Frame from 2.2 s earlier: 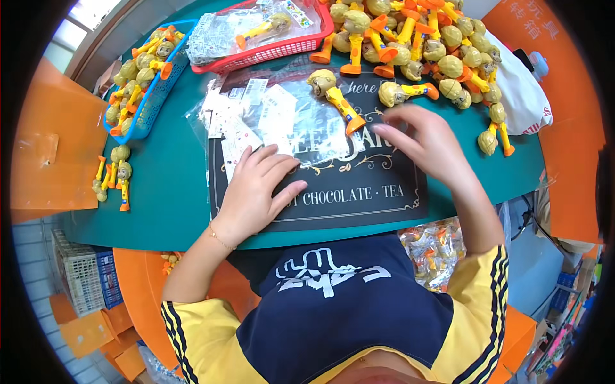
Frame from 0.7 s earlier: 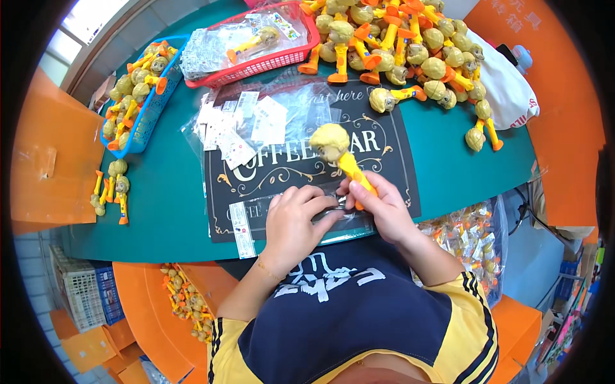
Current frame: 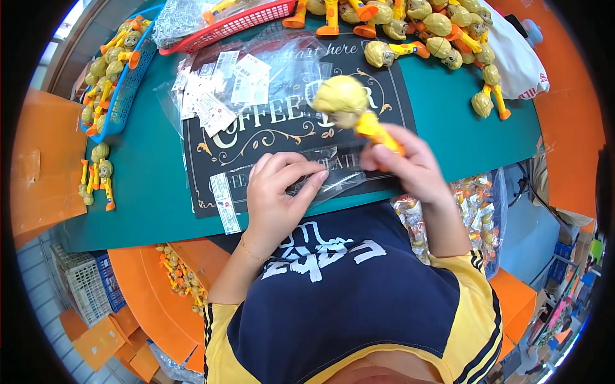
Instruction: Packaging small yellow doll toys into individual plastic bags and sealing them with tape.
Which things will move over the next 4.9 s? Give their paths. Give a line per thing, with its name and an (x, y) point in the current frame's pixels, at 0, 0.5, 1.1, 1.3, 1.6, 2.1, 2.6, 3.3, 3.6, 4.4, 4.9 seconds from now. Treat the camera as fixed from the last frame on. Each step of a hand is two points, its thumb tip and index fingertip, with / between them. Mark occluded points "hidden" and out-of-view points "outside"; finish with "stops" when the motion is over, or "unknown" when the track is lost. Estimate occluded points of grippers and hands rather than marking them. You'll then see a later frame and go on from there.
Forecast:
yellow doll toy with orange base: (367, 125) (372, 165) (357, 167) (353, 165) (341, 170) (344, 159) (350, 139) (325, 162) (311, 170) (306, 184) (312, 185)
clear plastic bag with white labels: (286, 188) (293, 184) (292, 200) (291, 199) (301, 191) (301, 190) (304, 173) (310, 173) (305, 177) (308, 181) (313, 181)
left hand: (319, 177)/(318, 170) (333, 181)/(330, 172) (309, 175)/(303, 154) (324, 160)/(324, 159) (341, 147)/(341, 147) (330, 143)/(325, 151) (334, 126)/(334, 126) (339, 107)/(339, 107) (344, 108)/(344, 110) (338, 113)/(338, 110) (335, 116)/(338, 114)
right hand: (377, 149)/(360, 139) (394, 181)/(390, 154) (382, 175)/(373, 155) (377, 174)/(367, 153) (368, 175)/(359, 150) (380, 151)/(373, 127) (385, 140)/(383, 117) (362, 146)/(362, 122) (344, 174)/(349, 125) (344, 160)/(345, 124) (350, 150)/(354, 120)

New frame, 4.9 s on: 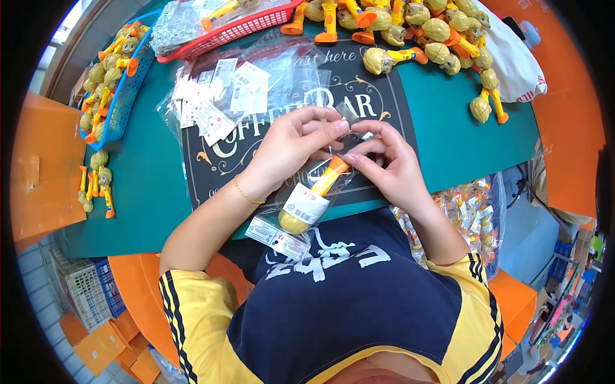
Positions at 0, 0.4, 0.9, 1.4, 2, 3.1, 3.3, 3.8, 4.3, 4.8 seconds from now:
yellow doll toy with orange base: (314, 195) (315, 192) (322, 203) (326, 202) (319, 176) (328, 184) (327, 180) (332, 173) (338, 176) (349, 179)
clear plastic bag with white labels: (314, 190) (316, 186) (323, 196) (327, 195) (320, 165) (327, 171) (328, 170) (332, 168) (336, 169) (345, 177)
left hand: (337, 125)/(339, 122) (328, 124)/(339, 121) (341, 145)/(353, 133) (340, 143)/(350, 126) (295, 101)/(313, 87) (293, 113)/(312, 103) (285, 111)/(302, 100) (312, 115)/(319, 108) (313, 123)/(320, 118) (309, 119)/(320, 107)
right hand: (352, 159)/(355, 129) (353, 148)/(357, 128) (373, 118)/(370, 112) (363, 135)/(362, 122) (468, 193)/(462, 196) (386, 156)/(388, 140) (357, 137)/(356, 126) (372, 127)/(371, 128) (365, 126)/(357, 110) (381, 119)/(372, 111)

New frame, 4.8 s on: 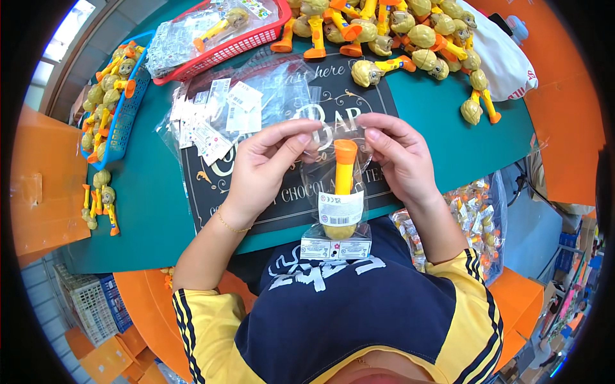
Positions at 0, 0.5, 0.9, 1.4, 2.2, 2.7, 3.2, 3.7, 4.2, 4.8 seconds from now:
yellow doll toy with orange base: (342, 192) (336, 196) (332, 189) (331, 195) (330, 203) (328, 209) (316, 206) (353, 221) hidden hidden
clear plastic bag with white labels: (338, 190) (333, 196) (330, 189) (328, 192) (328, 199) (328, 204) (315, 202) (348, 220) hidden hidden
yellow doll toy with orange base: (381, 68) (381, 68) (381, 68) (381, 68) (381, 68) (381, 68) (381, 68) (381, 68) (381, 68) (381, 81)
left hand: (301, 136)/(311, 124) (297, 141)/(305, 137) (282, 118)/(303, 105) (308, 142)/(308, 123) (292, 165)/(297, 164) (279, 166)/(291, 171) (269, 171)/(276, 173) (316, 191)/(318, 187) (268, 122)/(258, 96) (308, 206)/(306, 192)
right hand: (370, 131)/(361, 124) (381, 154)/(377, 163) (378, 155)/(377, 166) (375, 172)/(371, 184) (369, 176)/(368, 184) (355, 180)/(347, 160) (373, 166)/(357, 177) (386, 178)/(382, 190) (463, 198)/(468, 188) (401, 92)/(395, 75)

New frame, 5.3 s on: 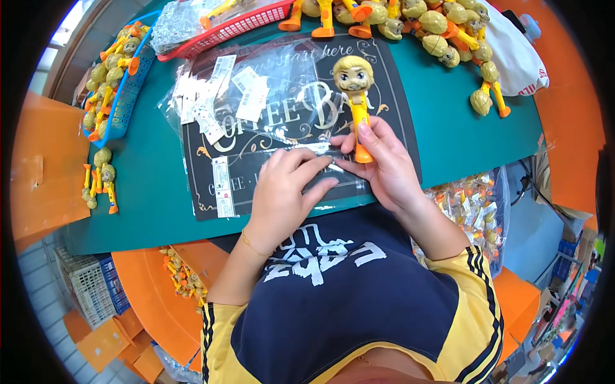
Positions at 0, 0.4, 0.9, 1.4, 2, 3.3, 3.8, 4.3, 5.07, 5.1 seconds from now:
yellow doll toy with orange base: (358, 108) (355, 104) (381, 153) (357, 166) (337, 163) (315, 186) (312, 185) (321, 179) stops
clear plastic bag with white labels: (288, 182) (290, 191) (290, 187) (296, 191) (301, 192) (308, 192) (309, 188) (314, 181) (320, 180) (319, 182)
clear plastic bag with colorful header: hidden hidden hidden hidden hidden (234, 144) (200, 185) (182, 187) (194, 167) (190, 172)
left hand: (332, 181)/(328, 164) (325, 176)/(323, 171) (311, 171)/(309, 164) (328, 205)/(319, 146) (332, 137)/(335, 139) (330, 119)/(331, 123) (332, 124)/(336, 118) (286, 138)/(304, 105) (218, 70)/(230, 71) (214, 102)/(225, 91)
right hand: (363, 123)/(352, 127) (361, 122)/(352, 124) (412, 160)/(404, 138) (383, 166)/(372, 152) (368, 157)/(352, 141) (355, 168)/(350, 151) (354, 172)/(358, 158) (365, 165)/(369, 153) (369, 168)/(373, 156) (369, 168)/(373, 157)

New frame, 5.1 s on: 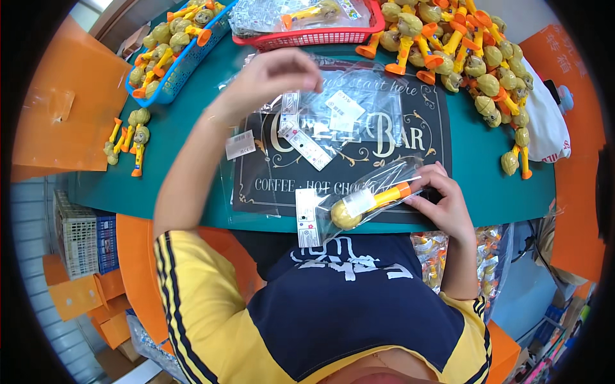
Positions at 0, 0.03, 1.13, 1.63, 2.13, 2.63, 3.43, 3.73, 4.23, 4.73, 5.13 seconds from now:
yellow doll toy with orange base: (371, 203) (370, 204) (364, 205) (362, 204) (361, 207) (358, 208) (363, 221) (365, 221) (358, 215) (348, 205) (343, 209)
clear plastic bag with white labels: (360, 202) (359, 203) (355, 204) (354, 204) (353, 207) (351, 209) (360, 216) (362, 216) (357, 212) (346, 206) (340, 210)
clear plastic bag with colorful header: (246, 158) (243, 162) (350, 103) (343, 94) (343, 96) hidden hidden hidden hidden hidden hidden
stack of clear plastic bags: (325, 110) (325, 110) (323, 97) (318, 93) (318, 97) stops
left hand: (296, 73)/(305, 77) (285, 102)/(296, 95) (375, 135)/(380, 109) (375, 113)/(376, 83) (379, 101)/(380, 77) (363, 186)/(360, 170) (376, 188)/(372, 189) (379, 186)/(375, 188) (373, 186)/(367, 183) (359, 171)/(352, 171) (375, 153)/(365, 146)
right hand: (406, 200)/(413, 191) (406, 200)/(412, 191) (401, 205)/(409, 195) (400, 206)/(407, 195) (400, 206)/(407, 195) (398, 207)/(398, 195) (407, 215)/(398, 196) (404, 209)/(397, 195) (398, 202)/(395, 193) (387, 206)/(387, 192) (386, 201)/(385, 189)

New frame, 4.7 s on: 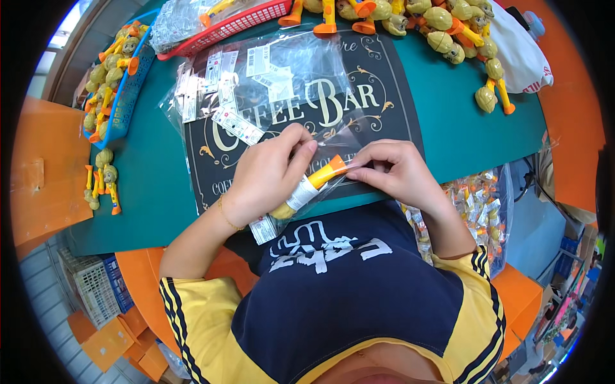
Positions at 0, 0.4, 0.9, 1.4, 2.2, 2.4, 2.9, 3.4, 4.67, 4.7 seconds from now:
yellow doll toy with orange base: (309, 186) (307, 191) (315, 186) (320, 194) (338, 167) (336, 169) (340, 183) (319, 175) (308, 170) (311, 173)
clear plastic bag with white labels: (307, 187) (304, 192) (314, 183) (319, 190) (334, 157) (332, 158) (339, 181) (318, 168) (305, 165) (307, 167)
left hand: (311, 148)/(305, 149) (322, 124)/(314, 119) (326, 115)/(331, 119) (335, 129)/(339, 127) (276, 93)/(290, 93) (272, 96)/(286, 94) (321, 167)/(319, 146) (303, 142)/(306, 127) (254, 144)/(253, 127) (259, 145)/(258, 128)
right hand: (353, 177)/(350, 162) (351, 172)/(347, 159) (372, 141)/(368, 124) (365, 119)/(365, 112) (388, 164)/(389, 151) (415, 228)/(404, 209) (340, 195)/(339, 142) (340, 147)/(338, 107) (340, 140)/(331, 109) (336, 142)/(326, 113)

